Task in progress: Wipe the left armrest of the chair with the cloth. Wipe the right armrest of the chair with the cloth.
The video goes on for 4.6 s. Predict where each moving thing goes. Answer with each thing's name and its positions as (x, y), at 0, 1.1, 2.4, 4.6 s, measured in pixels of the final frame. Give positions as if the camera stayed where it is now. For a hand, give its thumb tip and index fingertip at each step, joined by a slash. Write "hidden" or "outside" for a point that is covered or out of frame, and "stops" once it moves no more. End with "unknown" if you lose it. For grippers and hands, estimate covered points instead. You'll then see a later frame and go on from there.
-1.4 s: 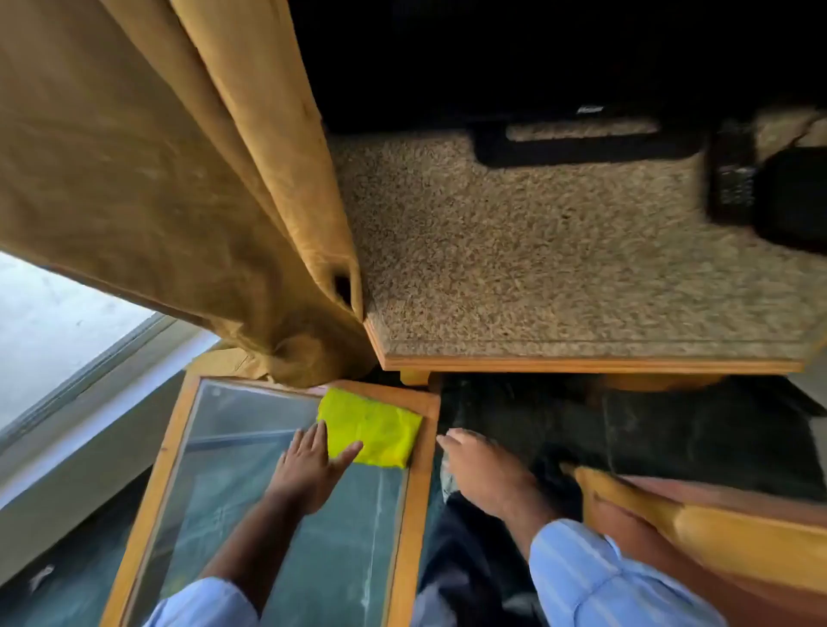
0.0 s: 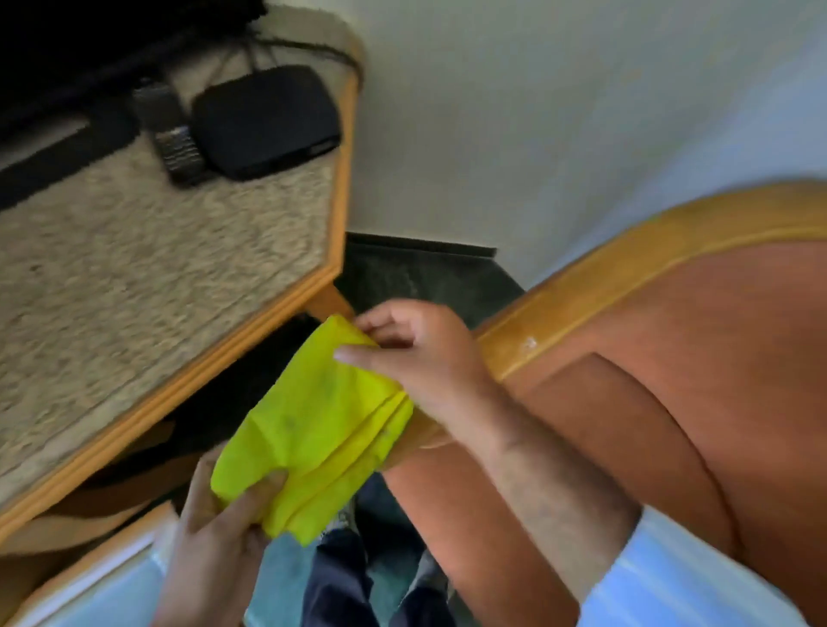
yellow cloth: (314, 424) (539, 327) (557, 313) outside
left hand: (280, 483)/(266, 445) (579, 353)/(587, 293) (591, 325)/(596, 270) outside
right hand: (345, 362)/(351, 337) (660, 202)/(696, 166) (657, 204)/(673, 180) outside

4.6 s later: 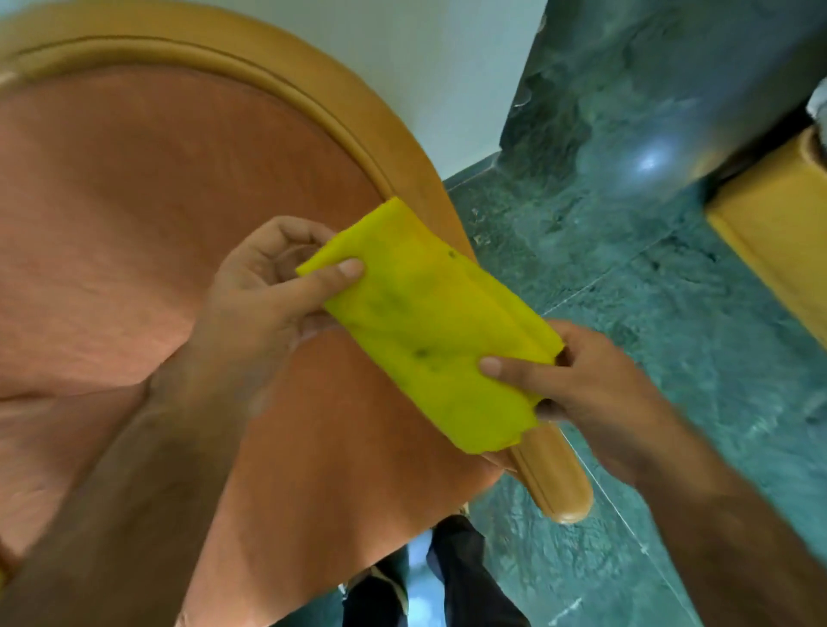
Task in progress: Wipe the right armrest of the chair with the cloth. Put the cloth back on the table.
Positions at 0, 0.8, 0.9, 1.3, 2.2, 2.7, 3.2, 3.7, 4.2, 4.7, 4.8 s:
yellow cloth: (432, 326) (491, 319) (486, 323) (510, 370) (501, 350) (505, 369) (525, 406) (526, 410) (340, 385) outside outside
left hand: (351, 256)/(336, 238) (451, 220)/(445, 158) (445, 223)/(448, 161) (446, 222)/(449, 162) (452, 228)/(447, 157) (454, 230)/(447, 158) (456, 231)/(442, 157) (478, 366)/(458, 372) (266, 405)/(262, 371) outside outside
right hand: (489, 377)/(486, 340) (425, 325)/(460, 266) (418, 305)/(452, 248) (454, 391)/(476, 331) (435, 309)/(456, 255) (455, 354)/(478, 300) (468, 391)/(493, 332) (536, 431)/(552, 411) (376, 387)/(378, 348) outside outside

